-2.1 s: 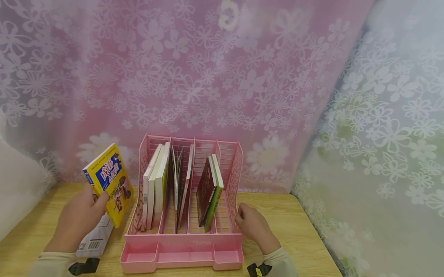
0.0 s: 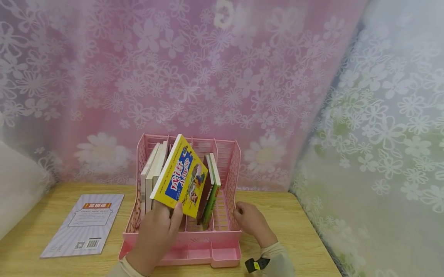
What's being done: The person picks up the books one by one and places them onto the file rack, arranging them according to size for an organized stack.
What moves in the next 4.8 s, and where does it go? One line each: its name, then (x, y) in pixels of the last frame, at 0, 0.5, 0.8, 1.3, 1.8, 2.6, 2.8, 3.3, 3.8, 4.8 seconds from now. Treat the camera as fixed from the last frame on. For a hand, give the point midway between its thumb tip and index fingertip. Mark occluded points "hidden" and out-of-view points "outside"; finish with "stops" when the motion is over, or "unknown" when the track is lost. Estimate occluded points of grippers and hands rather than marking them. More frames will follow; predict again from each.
yellow book with blue title panel: (182, 177) (191, 178) (197, 178) (203, 179) (204, 179) (205, 179) (205, 180) (204, 179) (201, 187) (201, 187)
left hand: (185, 197) (192, 192) (199, 192) (205, 192) (208, 190) (208, 196) (210, 188) (211, 190) (187, 172) (125, 211)

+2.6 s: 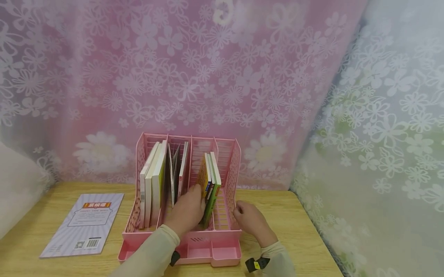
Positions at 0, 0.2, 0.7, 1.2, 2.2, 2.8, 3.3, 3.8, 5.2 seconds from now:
lavender book with red title panel: (85, 224) (85, 224) (85, 224) (85, 224) (85, 224) (71, 218) (64, 216) (99, 181) (106, 174)
left hand: (208, 195) (210, 188) (211, 189) (186, 172) (125, 211) (122, 213) (119, 206) (115, 179) (119, 184)

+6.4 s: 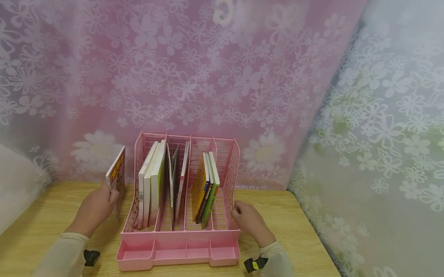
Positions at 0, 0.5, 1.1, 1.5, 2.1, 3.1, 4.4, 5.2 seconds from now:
lavender book with red title panel: (118, 180) (115, 179) (113, 182) (111, 178) (99, 157) (132, 171) (192, 181) (197, 183)
left hand: (119, 183) (118, 184) (115, 191) (113, 188) (106, 181) (133, 186) (196, 201) (201, 189)

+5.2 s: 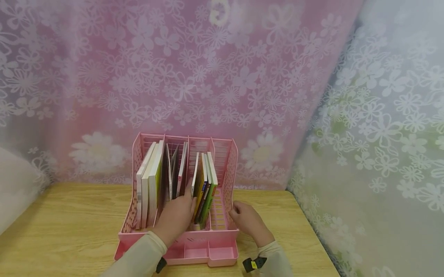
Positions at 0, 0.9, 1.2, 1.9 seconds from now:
left hand: (199, 189) (202, 192) (204, 190) (201, 209)

